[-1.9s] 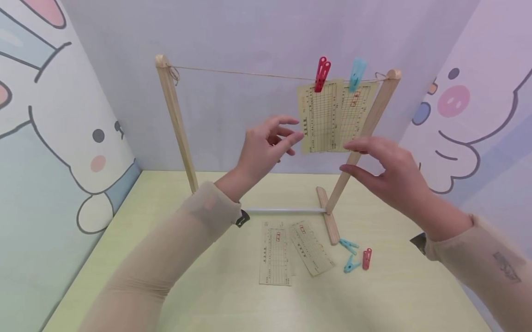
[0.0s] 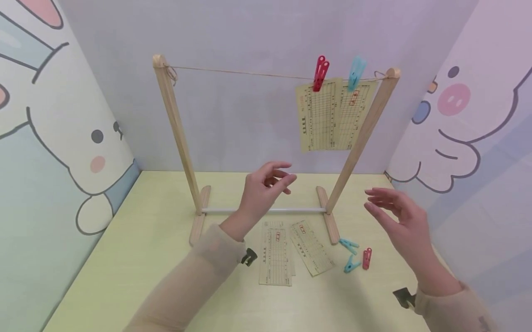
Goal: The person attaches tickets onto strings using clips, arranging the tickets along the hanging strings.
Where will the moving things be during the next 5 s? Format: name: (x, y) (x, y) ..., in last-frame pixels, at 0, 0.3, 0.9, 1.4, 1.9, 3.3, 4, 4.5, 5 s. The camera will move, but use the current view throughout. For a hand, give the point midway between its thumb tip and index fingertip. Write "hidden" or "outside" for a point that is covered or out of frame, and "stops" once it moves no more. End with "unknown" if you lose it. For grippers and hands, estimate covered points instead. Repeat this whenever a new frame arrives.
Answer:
left hand: (294, 174) (293, 179) (293, 186) (291, 197) (287, 208) (277, 231) (274, 238) stops
right hand: (373, 201) (375, 206) (376, 215) (373, 223) (372, 227) (382, 240) (386, 246) (383, 250) (372, 253)

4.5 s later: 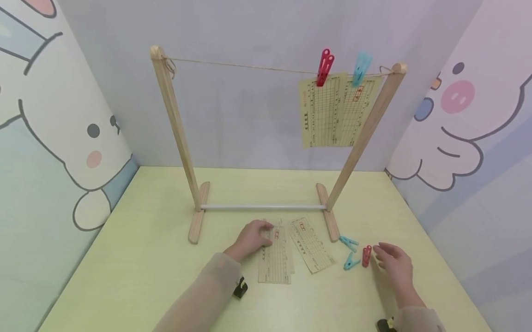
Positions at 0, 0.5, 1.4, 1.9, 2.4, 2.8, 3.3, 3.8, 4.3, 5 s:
yellow paper ticket: (274, 255) (275, 255) (277, 256) (275, 257) (275, 257) (275, 254) (275, 253) (274, 247) (273, 239) (274, 230)
red plastic clip: (367, 256) (366, 256) (367, 254) (369, 255) (369, 255) (370, 250) (369, 244) (367, 235) (367, 229) (369, 218)
left hand: (272, 238) (273, 239) (271, 237) (272, 235) (272, 242) (274, 237) (275, 234) (275, 230) (273, 222) (276, 213)
right hand: (383, 248) (372, 251) (368, 256) (373, 252) (374, 249) (376, 246) (373, 239) (373, 233) (374, 226) (374, 215)

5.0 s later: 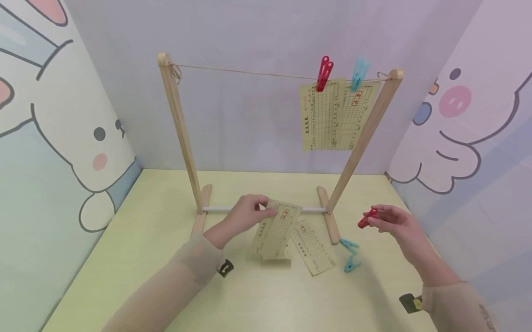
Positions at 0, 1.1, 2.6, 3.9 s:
yellow paper ticket: (275, 230) (276, 205) (279, 188) (279, 148)
red plastic clip: (367, 219) (370, 194) (376, 168) (374, 124)
left hand: (277, 214) (277, 193) (280, 174) (274, 129)
right hand: (374, 216) (379, 193) (386, 166) (385, 123)

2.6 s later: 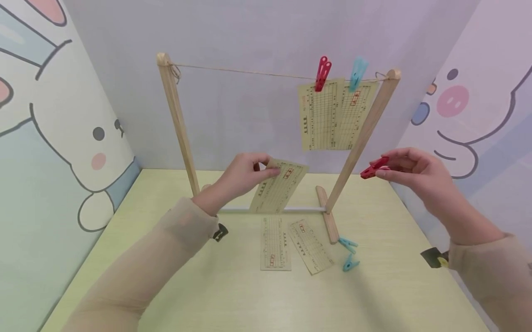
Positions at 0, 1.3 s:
yellow paper ticket: (278, 187) (278, 148)
red plastic clip: (374, 168) (372, 124)
left hand: (279, 173) (273, 129)
right hand: (384, 165) (383, 122)

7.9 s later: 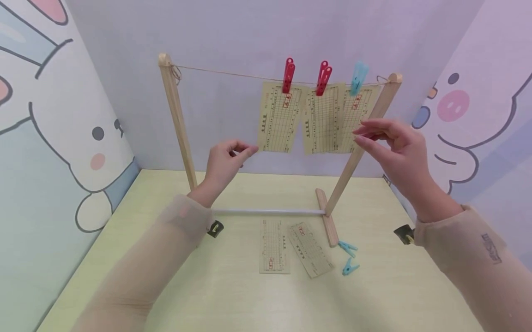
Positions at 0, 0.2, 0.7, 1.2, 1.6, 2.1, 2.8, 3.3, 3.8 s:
left hand: (254, 149) (254, 154) (257, 168) (259, 177) (260, 183) (259, 192) (260, 200) (261, 205) (261, 213)
right hand: (363, 131) (365, 138) (364, 160) (368, 175) (368, 183) (369, 196) (367, 211) (368, 219) (366, 229)

